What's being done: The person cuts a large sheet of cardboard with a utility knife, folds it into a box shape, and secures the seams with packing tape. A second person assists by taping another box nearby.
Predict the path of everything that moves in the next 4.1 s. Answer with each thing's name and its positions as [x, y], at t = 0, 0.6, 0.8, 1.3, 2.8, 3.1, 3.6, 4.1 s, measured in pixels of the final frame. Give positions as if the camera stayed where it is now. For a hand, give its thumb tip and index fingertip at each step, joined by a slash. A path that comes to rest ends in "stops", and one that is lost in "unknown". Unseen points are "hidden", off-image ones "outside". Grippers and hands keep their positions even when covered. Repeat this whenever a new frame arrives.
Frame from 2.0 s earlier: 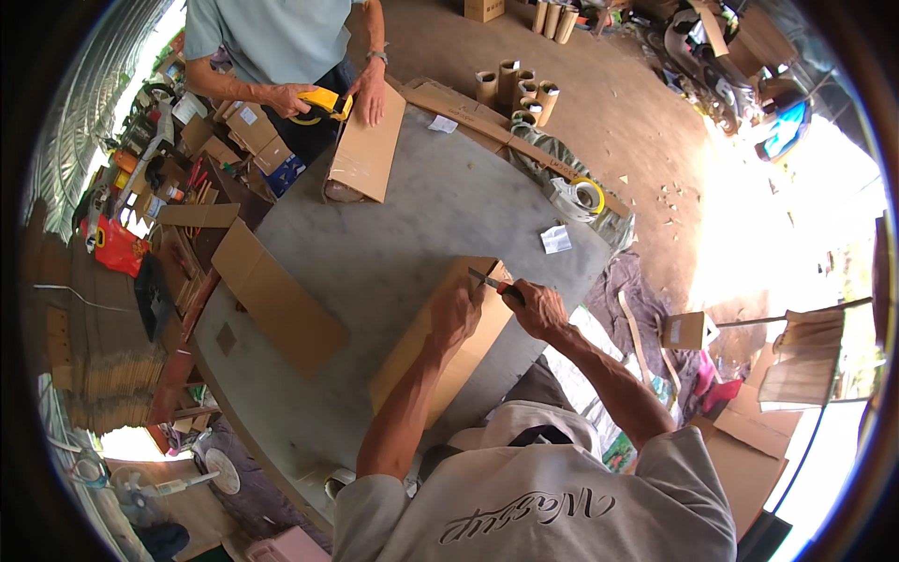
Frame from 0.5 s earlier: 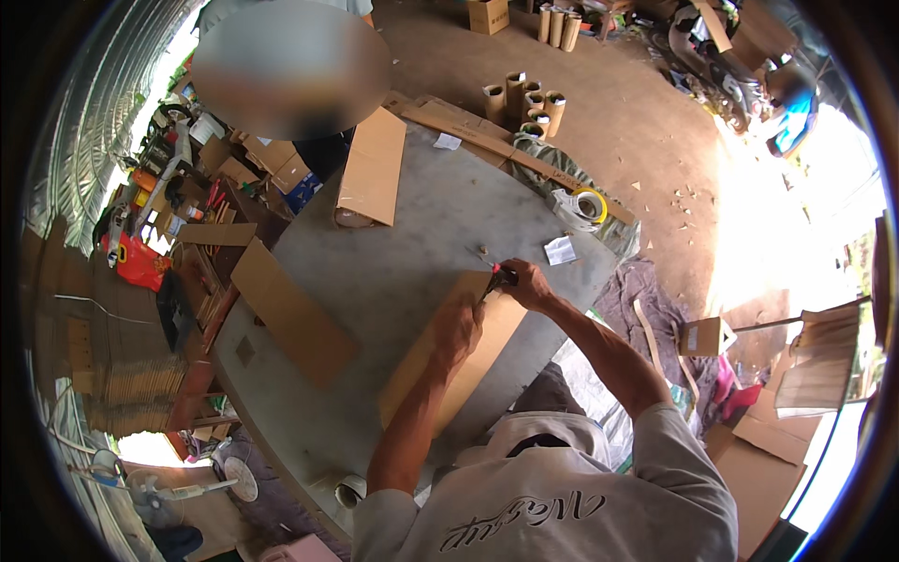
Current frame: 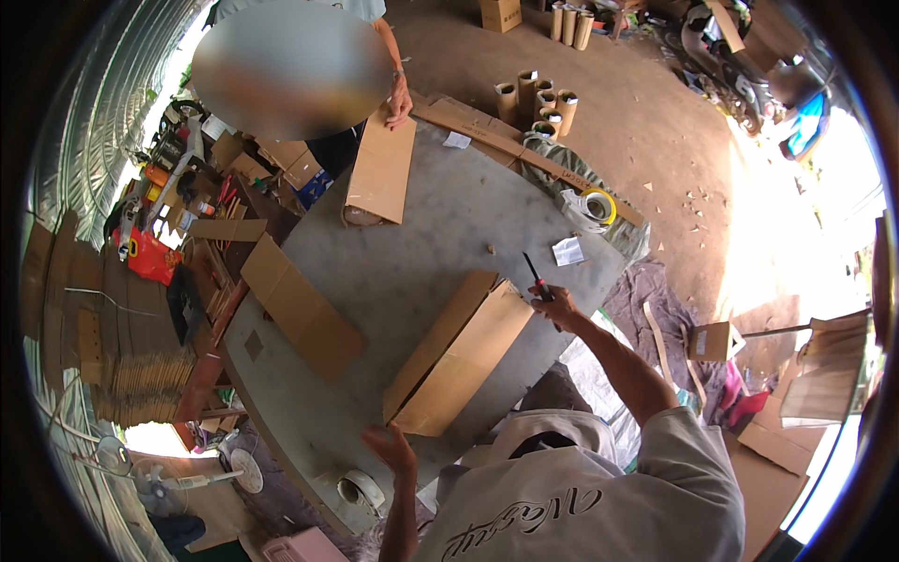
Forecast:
red and black utility knife: [539, 282] [513, 267] [513, 279] [518, 309] [518, 309] [519, 305] [639, 261] [548, 312]
left hand: [398, 422]/[382, 421] [387, 399]/[381, 398] [401, 394]/[401, 396] [454, 358]/[443, 346] [459, 356]/[444, 341] [458, 357]/[445, 346] [452, 359]/[440, 349] [420, 422]/[409, 421]
right hand: [531, 303]/[531, 295] [507, 289]/[519, 292] [518, 292]/[529, 291] [524, 319]/[535, 320] [526, 319]/[527, 316] [526, 314]/[528, 311] [632, 266]/[636, 266] [535, 317]/[542, 317]

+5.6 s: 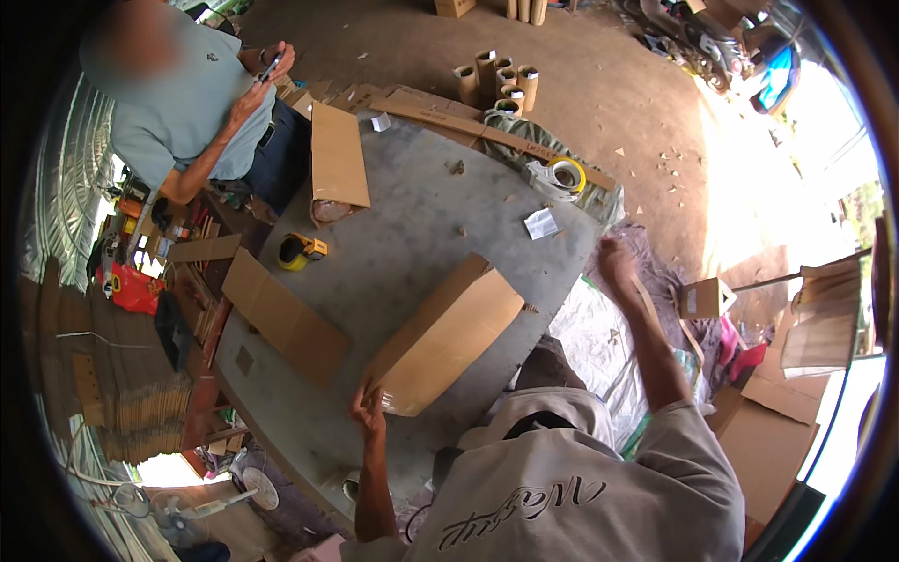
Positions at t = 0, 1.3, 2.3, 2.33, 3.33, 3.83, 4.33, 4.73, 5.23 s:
triangular cardboard box: [441, 336] [428, 355] [467, 328] [465, 325] [457, 328] [483, 334] [489, 343] [483, 343] [483, 327]
left hand: [382, 386]/[371, 373] [460, 356]/[443, 364] [422, 335]/[405, 310] [423, 335]/[407, 310] [411, 332]/[389, 288] [396, 281]/[436, 277] [409, 260]/[441, 283] [416, 255]/[431, 281] [415, 235]/[435, 265]
right hand: [595, 244]/[598, 246] [432, 308]/[430, 300] [410, 266]/[405, 270] [413, 270]/[407, 273] [480, 303]/[470, 286] [523, 331]/[486, 297] [522, 336]/[485, 296] [516, 334]/[484, 290] [527, 341]/[498, 283]

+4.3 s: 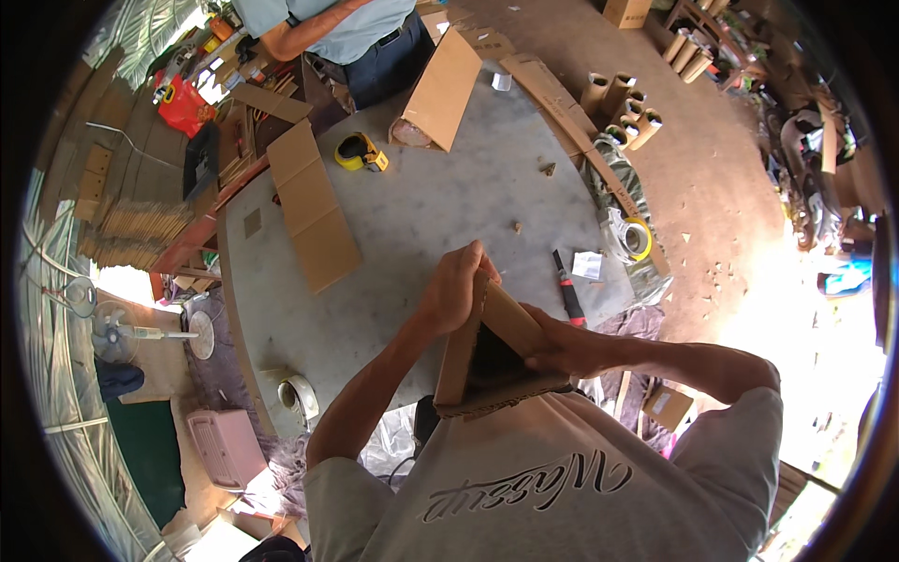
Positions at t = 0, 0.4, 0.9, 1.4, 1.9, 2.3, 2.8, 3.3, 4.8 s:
triangular cardboard box: [494, 354] [490, 352] [498, 338] [459, 318] [466, 318] [474, 302] [479, 303] [462, 328] [458, 317]
white tape dispenser with yellow roll: [628, 237] [628, 237] [628, 237] [628, 237] [628, 237] [628, 237] [626, 228] [552, 236] [553, 314]
left hand: [476, 242]/[487, 277] [484, 243]/[480, 271] [494, 224]/[492, 258] [428, 238]/[448, 238] [447, 261]/[443, 218] [430, 258]/[425, 258] [453, 262]/[450, 249] [489, 266]/[507, 225] [421, 246]/[427, 254]
right hand: [524, 366]/[514, 309] [521, 362]/[517, 304] [524, 371]/[533, 306] [495, 349]/[506, 297] [489, 358]/[504, 295] [595, 266]/[610, 243] [605, 249]/[620, 240] [574, 272]/[575, 218] [574, 315]/[572, 325]

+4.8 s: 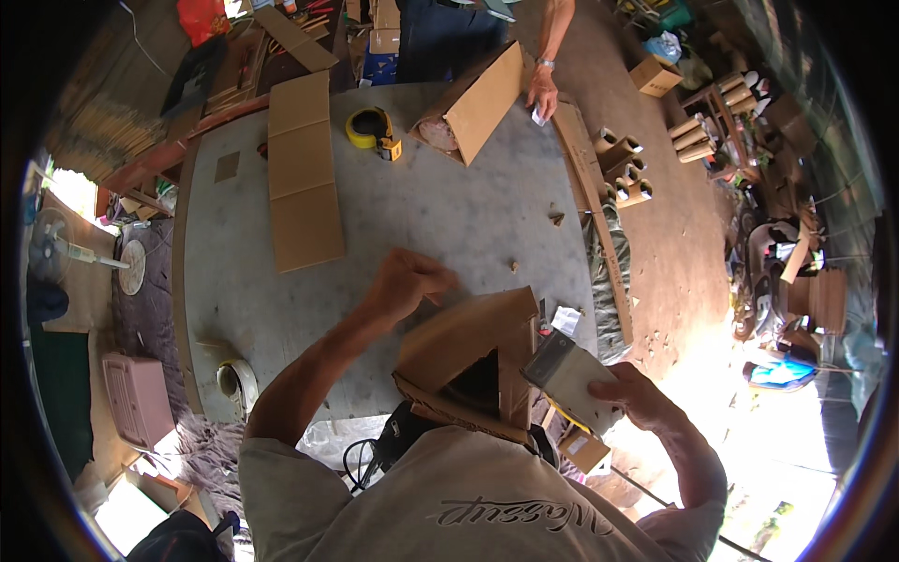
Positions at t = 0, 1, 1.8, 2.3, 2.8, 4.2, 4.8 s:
triangular cardboard box: [475, 362] [474, 366] [482, 365] [482, 350] [500, 351] [499, 349] [491, 345]
white tape dispenser with yellow roll: [573, 384] [572, 386] [567, 377] [561, 373] [611, 411] [557, 409] [563, 404]
left hand: [453, 278]/[453, 286] [468, 310]/[451, 315] [464, 330]/[453, 291] [504, 370]/[498, 305] [505, 357]/[516, 305] [510, 370]/[501, 302] [498, 351]/[508, 296]
right hand: [591, 389]/[577, 391] [589, 387]/[571, 389] [564, 362]/[547, 366] [557, 365]/[539, 352] [595, 394]/[571, 411] [536, 383]/[518, 396] [518, 400]/[517, 388]

